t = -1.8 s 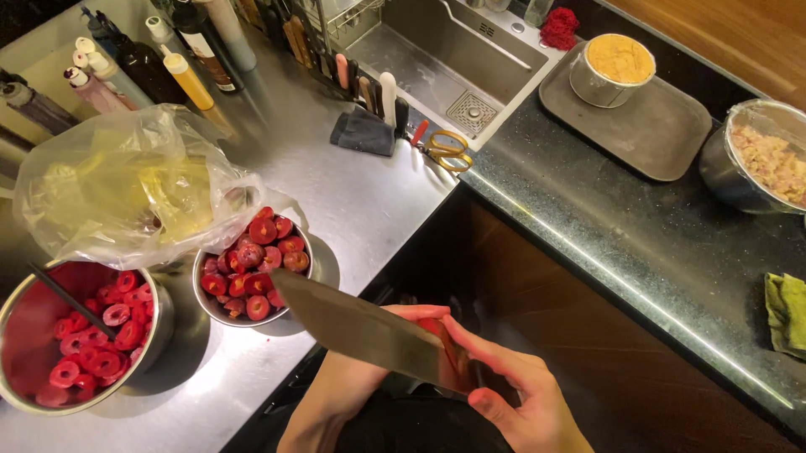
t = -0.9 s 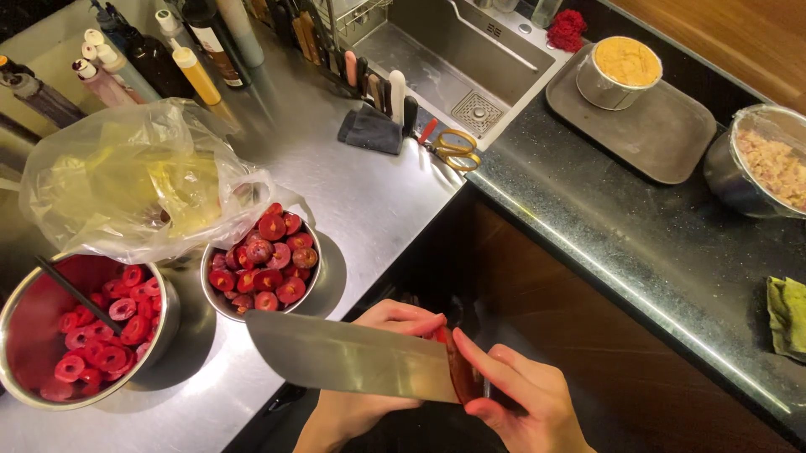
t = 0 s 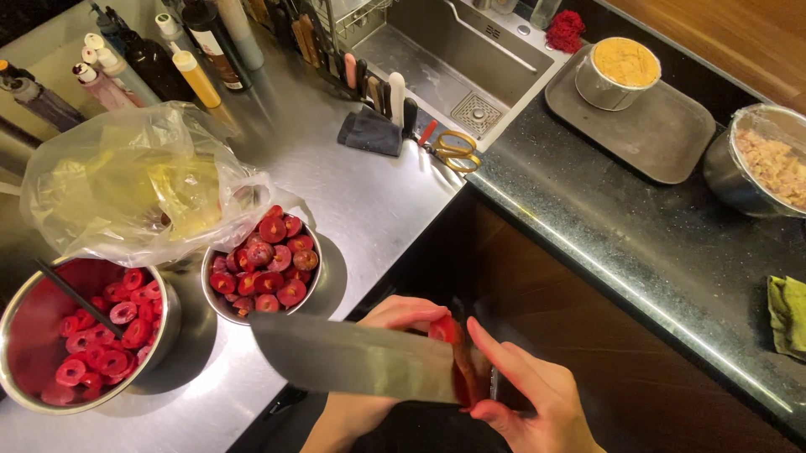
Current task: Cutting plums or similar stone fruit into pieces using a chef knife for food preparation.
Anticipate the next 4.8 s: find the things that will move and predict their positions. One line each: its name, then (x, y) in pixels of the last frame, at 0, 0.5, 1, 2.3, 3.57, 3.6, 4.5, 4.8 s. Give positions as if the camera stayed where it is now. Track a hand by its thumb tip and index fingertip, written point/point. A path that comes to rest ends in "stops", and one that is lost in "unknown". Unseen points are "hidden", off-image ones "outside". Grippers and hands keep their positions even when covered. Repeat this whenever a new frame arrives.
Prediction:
large chef knife: (380, 362) (384, 370) (375, 365) (366, 370) (367, 346) (369, 346) (374, 353) (370, 358)
left hand: (439, 369)/(440, 314) (427, 402)/(439, 328) (440, 375)/(438, 317) (428, 361)/(437, 316) (434, 356)/(432, 306) (432, 353)/(433, 307) (432, 385)/(434, 320) (434, 355)/(444, 313)
right hand: (469, 416)/(474, 331) (488, 421)/(470, 339) (467, 413)/(468, 339) (463, 414)/(465, 334) (467, 401)/(466, 333) (467, 402)/(466, 335) stops

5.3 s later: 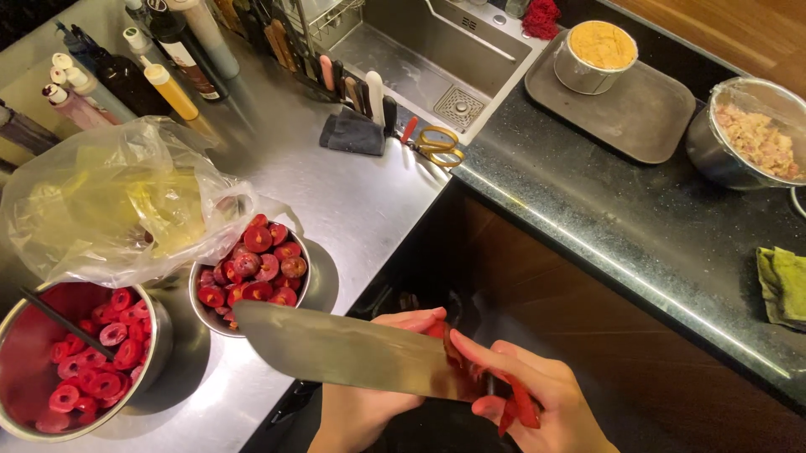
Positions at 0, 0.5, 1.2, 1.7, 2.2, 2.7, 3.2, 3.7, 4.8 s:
large chef knife: (371, 356) (367, 362) (371, 354) (375, 367) (375, 353) (375, 359) (383, 320) (443, 275) (439, 253)
red plum half: (436, 336) (440, 333) (441, 338) (445, 337) (443, 334) (447, 331) (449, 326) (276, 333) hidden
left hand: (435, 385)/(429, 314) (426, 344)/(437, 308) (432, 381)/(435, 316) (433, 354)/(444, 318) (449, 379)/(428, 323) (434, 350)/(444, 309) (445, 368)/(432, 315) (282, 342)/(261, 320) (150, 211)/(154, 204)
right hand: (465, 403)/(461, 331) (468, 403)/(463, 331) (477, 405)/(464, 333) (476, 411)/(468, 337) (474, 405)/(465, 338) (469, 404)/(470, 335) (469, 388)/(474, 327) (471, 301)/(487, 275) (436, 307)/(465, 276)

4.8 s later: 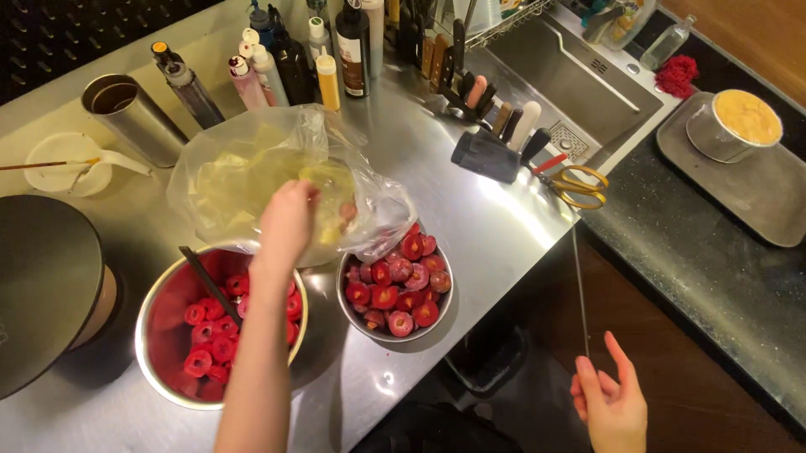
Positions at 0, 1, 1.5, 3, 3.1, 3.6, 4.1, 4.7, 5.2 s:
large chef knife: (583, 308) (575, 290) (565, 266) (658, 303) (641, 306) (651, 305) (662, 313) (722, 305) (420, 327)
dark purple plum: hidden (291, 189) (557, 301) (676, 373) (655, 370) (665, 366) (675, 374) (577, 339) (455, 373)
left hand: (316, 206)/(318, 199) (307, 205)/(294, 181) (563, 318)/(543, 275) (685, 412)/(656, 345) (661, 388)/(637, 344) (670, 398)/(649, 342) (681, 407)/(666, 348) (585, 366)/(561, 321) (447, 374)/(462, 369)
right hand: (579, 365)/(606, 338) (573, 354)/(586, 321) (608, 381)/(591, 318) (723, 441)/(674, 362) (712, 440)/(667, 360) (710, 427)/(657, 353) (736, 444)/(663, 354) (643, 386)/(614, 366) (456, 374)/(472, 368)

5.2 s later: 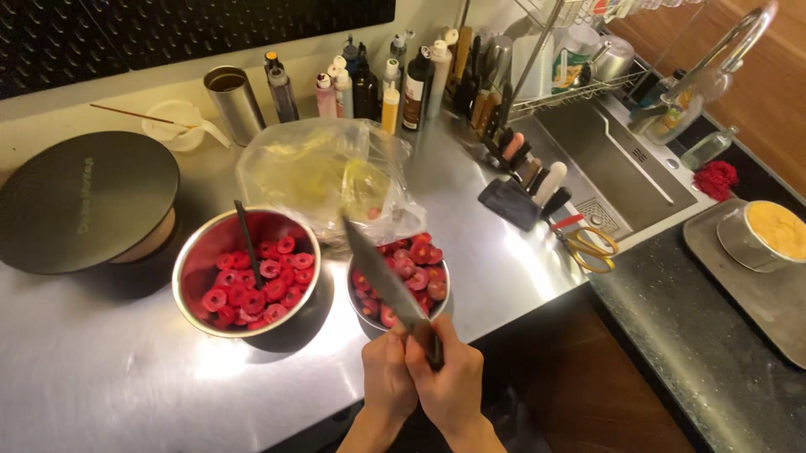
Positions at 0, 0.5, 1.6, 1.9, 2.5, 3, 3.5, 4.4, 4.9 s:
large chef knife: (392, 289) (305, 340) (453, 228) (473, 234) (536, 278) (542, 344) (579, 362) (563, 380) (554, 389)
dark purple plum: (411, 337) (366, 318) (428, 259) (447, 266) (491, 287) (567, 352) (591, 375) (610, 408) (607, 398)
left hand: (403, 333)/(419, 341) (364, 311)/(374, 310) (372, 265)/(374, 247) (383, 260)/(379, 237) (497, 321)/(493, 268) (563, 355)/(562, 326) (591, 384)/(592, 357) (600, 407)/(625, 389) (592, 442)/(613, 377)
right hand: (411, 335)/(427, 338) (354, 338)/(366, 300) (448, 249)/(418, 239) (474, 255)/(436, 241) (529, 352)/(555, 315) (571, 413)/(609, 369) (616, 436)/(645, 386) outside/(626, 412) outside/(638, 404)

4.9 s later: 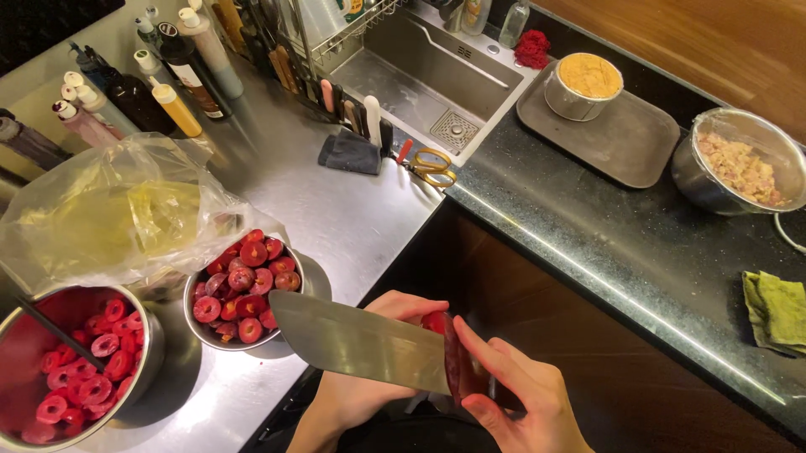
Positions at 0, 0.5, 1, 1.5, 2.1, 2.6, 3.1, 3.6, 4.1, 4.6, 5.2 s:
large chef knife: (384, 350) (392, 344) (380, 347) (382, 346) (381, 333) (385, 336) (391, 341) (366, 363) (376, 342) (392, 346) (460, 278)
dark purple plum: (438, 330) (436, 339) (432, 326) (437, 338) (436, 319) (438, 331) (446, 345) (441, 327) (436, 326) (442, 335) (426, 302)
left hand: (433, 382)/(439, 306) (419, 385)/(442, 317) (430, 377)/(430, 304) (417, 386)/(433, 318) (437, 364)/(430, 298) (428, 373)/(431, 312) (434, 386)/(447, 324) (429, 354)/(442, 300) (441, 358)/(424, 307) (435, 361)/(425, 318) (435, 333)/(426, 282)
right hand: (459, 402)/(465, 322) (475, 408)/(461, 333) (456, 399)/(460, 327) (464, 399)/(458, 335) (458, 385)/(459, 317) (465, 397)/(462, 325) (475, 396)/(464, 336) (471, 400)/(466, 332) (457, 397)/(465, 329) (477, 404)/(463, 332) (508, 336)/(460, 307)

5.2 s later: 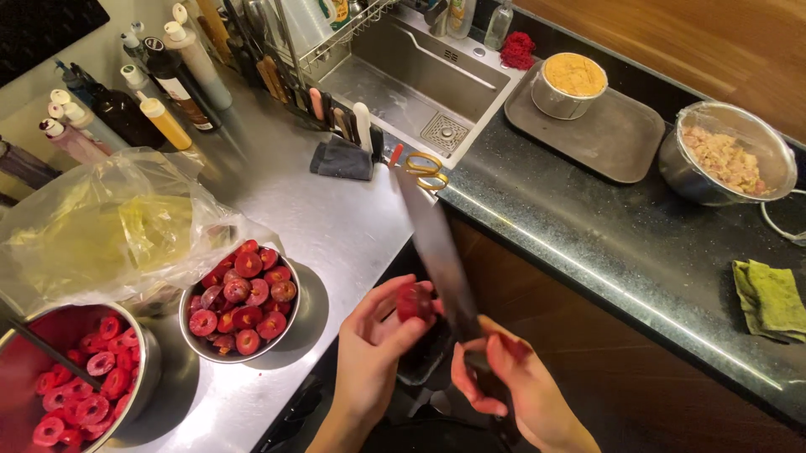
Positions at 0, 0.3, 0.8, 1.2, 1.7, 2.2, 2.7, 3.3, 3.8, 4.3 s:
large chef knife: (447, 277) (445, 310) (445, 318) (443, 309) (416, 288) (366, 314) (366, 314) (359, 324) (362, 331) (365, 325)
dark purple plum: (414, 302) (386, 306) (388, 311) (386, 302) (396, 299) (396, 302) (409, 307) (416, 310) stops
left hand: (424, 331)/(414, 282) (391, 325)/(380, 284) (374, 314)/(381, 290) (371, 303)/(382, 287) (389, 307)/(387, 282) (400, 330)/(386, 288) (409, 343)/(400, 297) (400, 336)/(397, 286) (413, 348)/(410, 293) (416, 354)/(408, 298)
right hand: (496, 331)/(449, 305) (456, 307)/(440, 318) (450, 311)/(441, 321) (451, 298)/(457, 304) (445, 326)/(441, 280) (422, 355)/(414, 303) (433, 361)/(427, 307) (436, 366)/(429, 310) (436, 375)/(436, 312) (440, 371)/(438, 309)

